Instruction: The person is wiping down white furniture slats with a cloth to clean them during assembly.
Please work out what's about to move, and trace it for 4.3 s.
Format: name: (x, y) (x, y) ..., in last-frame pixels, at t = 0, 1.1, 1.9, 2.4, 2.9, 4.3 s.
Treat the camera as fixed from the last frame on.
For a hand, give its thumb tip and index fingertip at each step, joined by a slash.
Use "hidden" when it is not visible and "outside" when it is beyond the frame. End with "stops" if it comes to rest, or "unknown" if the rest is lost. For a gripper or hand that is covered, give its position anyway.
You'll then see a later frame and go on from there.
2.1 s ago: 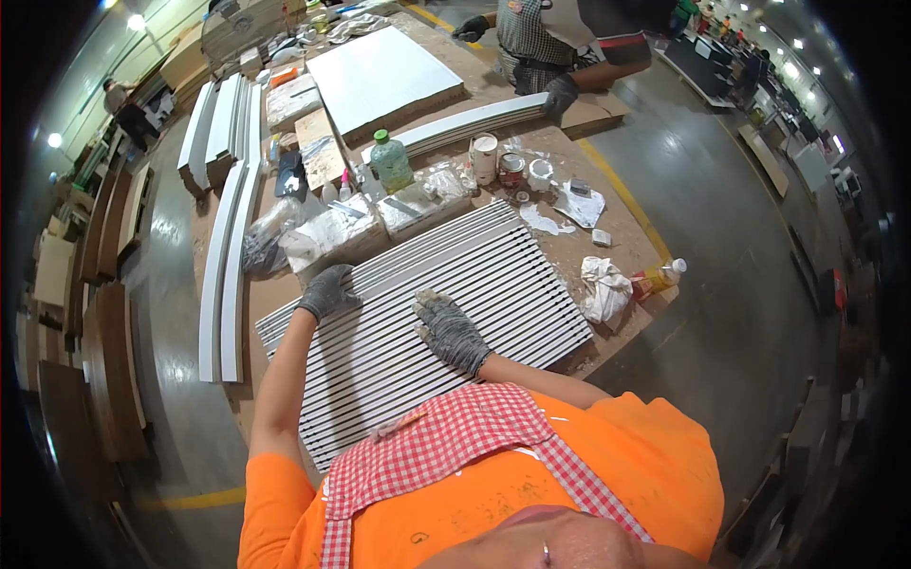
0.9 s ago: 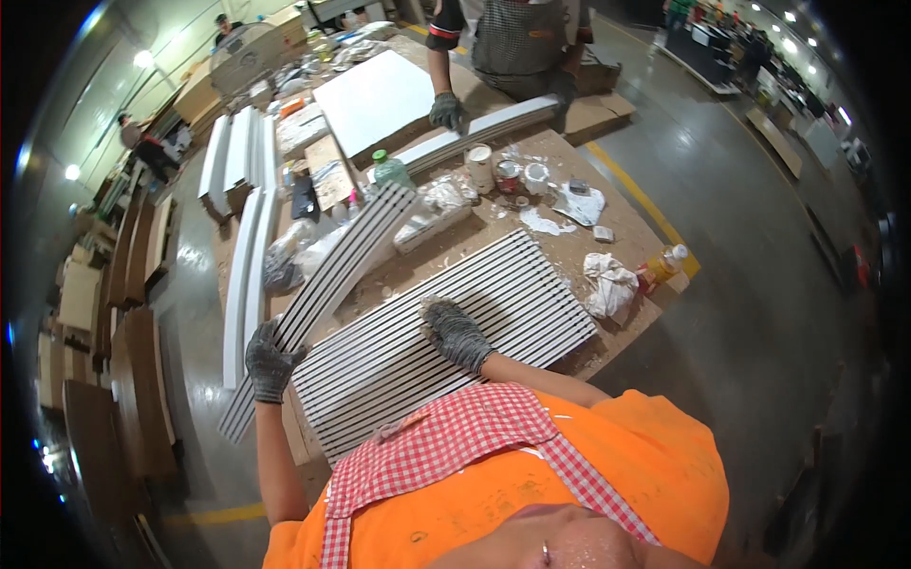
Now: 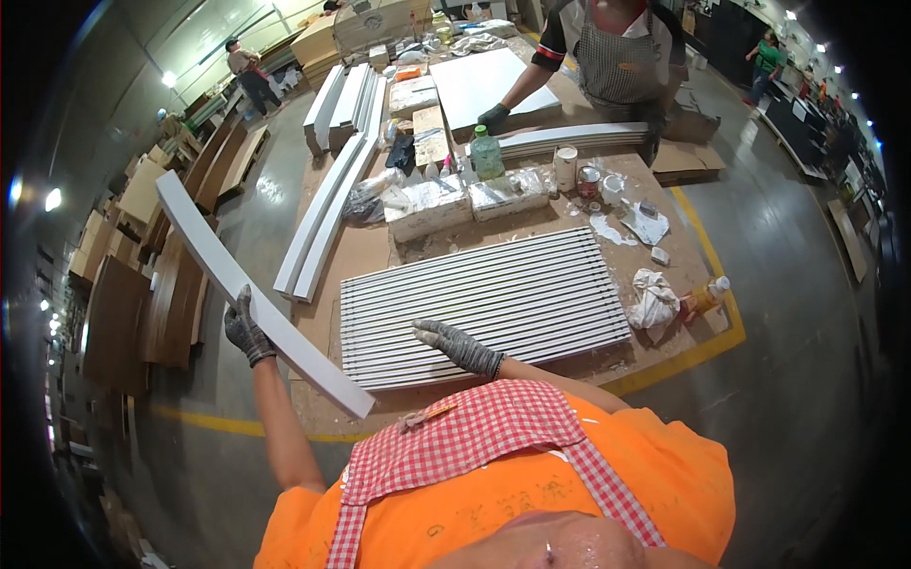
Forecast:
bundle of white slats: (249, 304) (442, 315) (451, 314) (454, 315) (457, 308) (465, 255)
left hand: (244, 291)/(248, 298) (430, 305)/(435, 314) (410, 341)/(400, 291) (414, 333)/(423, 293) (412, 324)/(415, 292) (344, 293)/(335, 261)
right hand: (421, 338)/(414, 327) (590, 283)/(584, 279) (598, 277)/(596, 278) (604, 278)/(601, 286) (592, 257)/(592, 273) (606, 239)/(606, 205)

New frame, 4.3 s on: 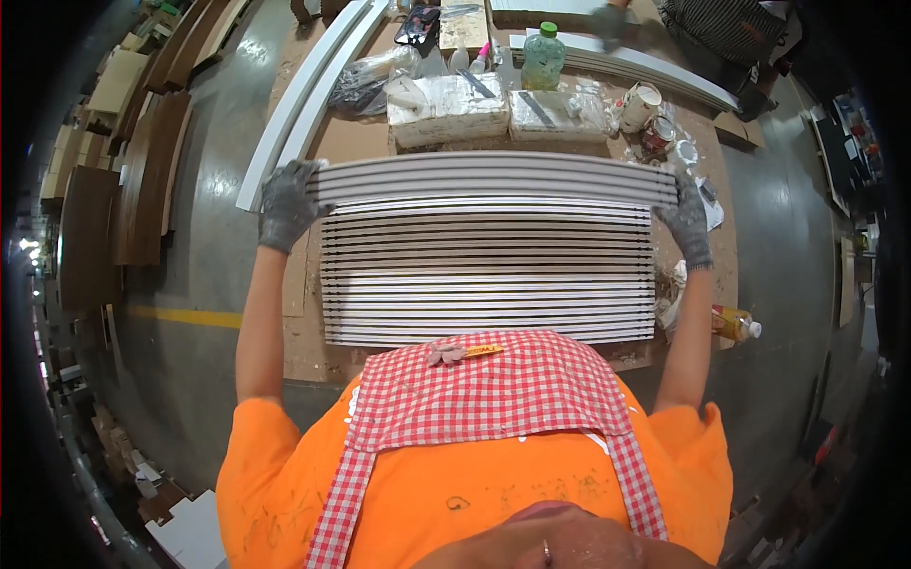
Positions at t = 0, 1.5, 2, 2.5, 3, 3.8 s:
bundle of white slats: (491, 179) (484, 160) (481, 165) (494, 147) stops
bundle of white slats: (488, 218) (488, 218) (488, 218) (488, 218) (506, 197) (503, 193)
left hand: (329, 207)/(321, 166) (351, 199)/(315, 165) (340, 198)/(316, 167) (417, 196)/(414, 186) (427, 176)/(411, 185) (435, 203)/(427, 178)
right hand: (658, 209)/(671, 172) (644, 182)/(652, 158) (632, 175)/(646, 150) (575, 247)/(584, 225) (556, 182)/(569, 181) (536, 283)/(551, 255)

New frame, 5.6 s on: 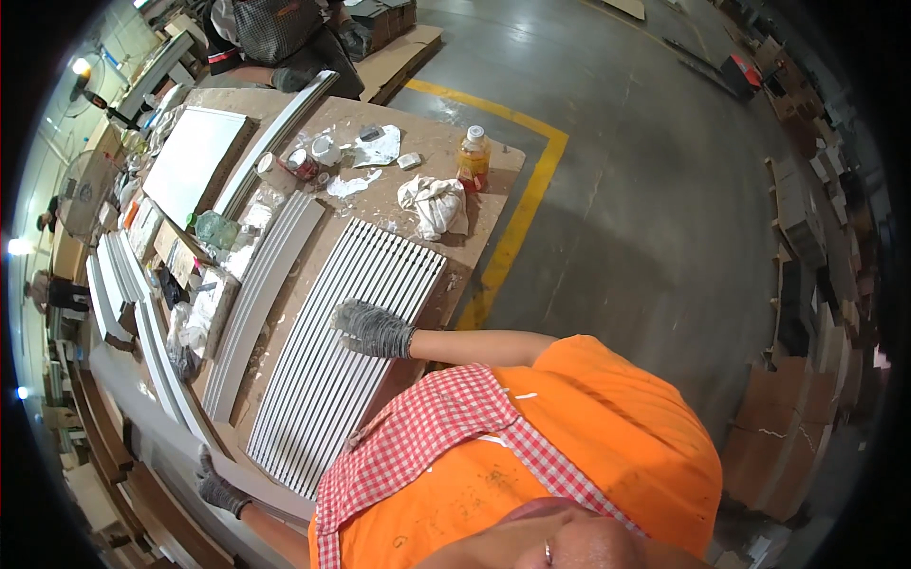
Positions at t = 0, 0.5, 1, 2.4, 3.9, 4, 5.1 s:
bundle of white slats: (178, 448) (246, 478) (297, 431) (336, 383) (341, 407) (339, 409) (286, 376)
left hand: (206, 452)/(203, 455) (211, 494)/(215, 486) (258, 453)/(262, 440) (342, 449)/(297, 417) (338, 444)/(310, 425) (339, 444)/(312, 425) (275, 475)/(247, 466)
right hand: (343, 340)/(339, 329) (319, 414)/(306, 384) (350, 347)/(351, 340) (376, 261)/(386, 266) (415, 239)/(418, 239) (408, 232)/(414, 235) (370, 230)/(343, 207)

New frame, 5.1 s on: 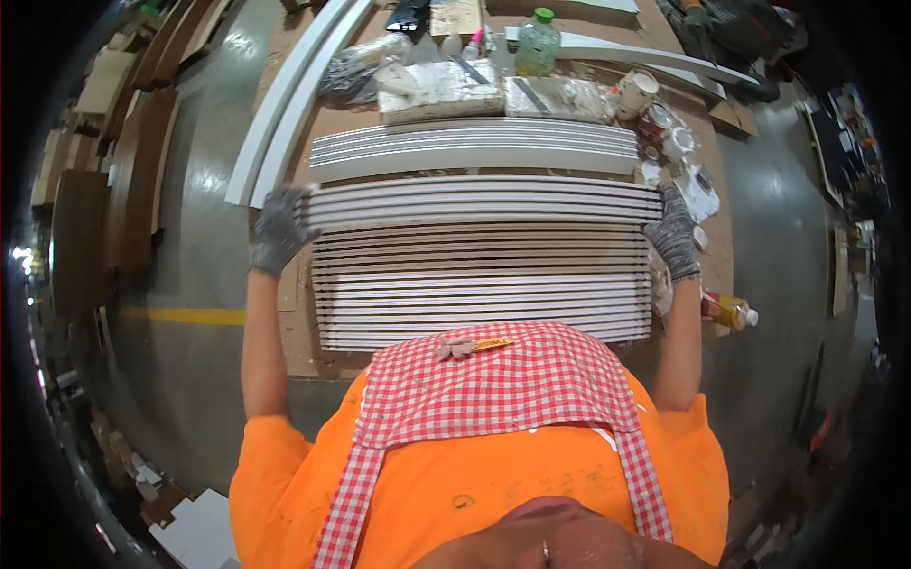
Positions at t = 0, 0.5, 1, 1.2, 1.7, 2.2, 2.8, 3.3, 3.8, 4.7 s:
bundle of white slats: (481, 201) (477, 176) (474, 177) (475, 178) (477, 181) (482, 153) stops
bundle of white slats: (481, 236) (481, 236) (481, 236) (481, 236) (481, 236) (481, 236) (481, 236) (465, 199) (468, 201) (491, 247)
left hand: (319, 231)/(311, 193) (338, 218)/(319, 173) (331, 196)/(309, 171) (335, 207)/(293, 164) (345, 208)/(300, 165) (309, 229)/(282, 214) (288, 358)/(268, 356) (286, 405)/(269, 405) (295, 342)/(275, 335) (462, 294)/(449, 254)
right hand: (650, 225)/(660, 190) (631, 203)/(635, 167) (630, 196)/(640, 172) (627, 193)/(645, 166) (630, 195)/(643, 164) (570, 190)/(581, 163) (523, 197)/(524, 178) (527, 188)/(525, 164) (519, 195)/(514, 166) (512, 263)/(494, 232)

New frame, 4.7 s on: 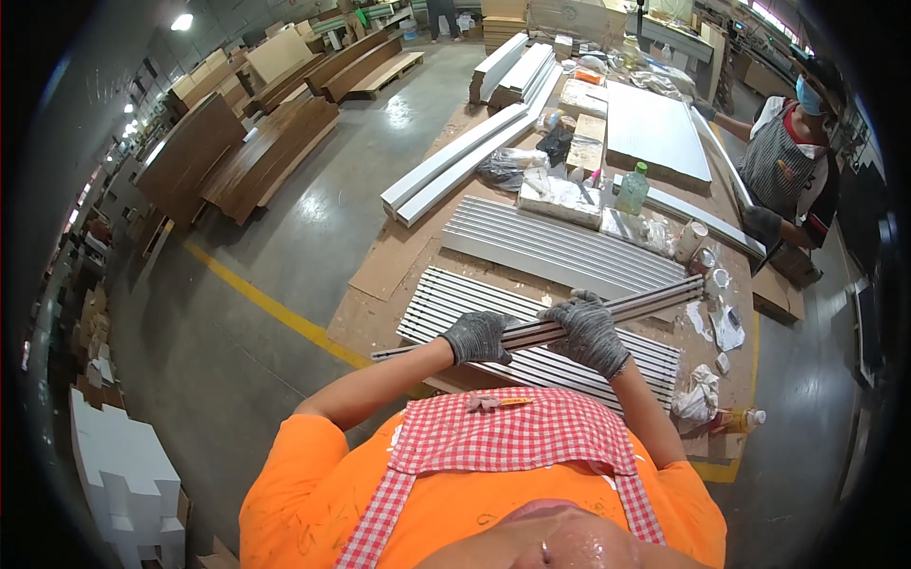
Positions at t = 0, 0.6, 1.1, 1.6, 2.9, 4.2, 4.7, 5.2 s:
bundle of white slats: (541, 329) (459, 255) (423, 225) (506, 271) (549, 283) (550, 298) (563, 288) (563, 288)
left hand: (508, 360)/(509, 329) (449, 299)/(428, 288) (445, 234)/(437, 243) (528, 270)/(521, 271) (488, 260)/(483, 246) (435, 270)/(422, 236) (431, 295)/(426, 273) (414, 310)/(408, 293)
right hand: (552, 345)/(546, 318) (519, 363)/(532, 316) (478, 344)/(495, 290) (590, 323)/(589, 297) (636, 339)/(644, 316) (657, 340)/(680, 318) (575, 336)/(587, 317) (573, 327)/(583, 307)

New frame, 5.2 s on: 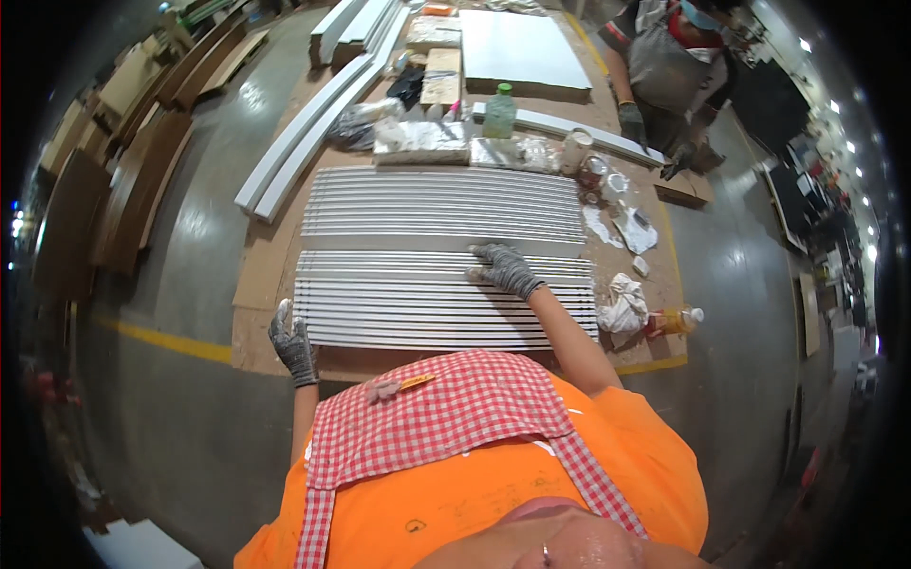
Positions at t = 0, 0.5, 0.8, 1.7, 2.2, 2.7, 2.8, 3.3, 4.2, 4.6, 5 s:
bundle of white slats: (444, 266) (453, 263) (456, 260) (428, 166) (240, 162) (303, 219) (336, 223) (424, 255) (443, 270) (446, 267) (443, 259)
left hand: (302, 314)/(290, 299) (429, 273)/(432, 250) (440, 283)/(446, 256) (375, 208)/(365, 181) (229, 139)/(227, 150) (248, 198)/(251, 209) (276, 209)/(279, 218) (389, 248)/(391, 250) (435, 269)/(433, 271) (419, 264)/(425, 276) (411, 268)/(415, 279)
right hand: (471, 277)/(477, 250) (468, 279)/(480, 253) (465, 285)/(478, 256) (473, 279)/(473, 257) (453, 295)/(454, 277) (468, 256)/(462, 244) (473, 251)/(465, 245) (559, 253)/(562, 251) (586, 260)/(584, 263) (601, 257)/(587, 266) (604, 277)/(610, 266)

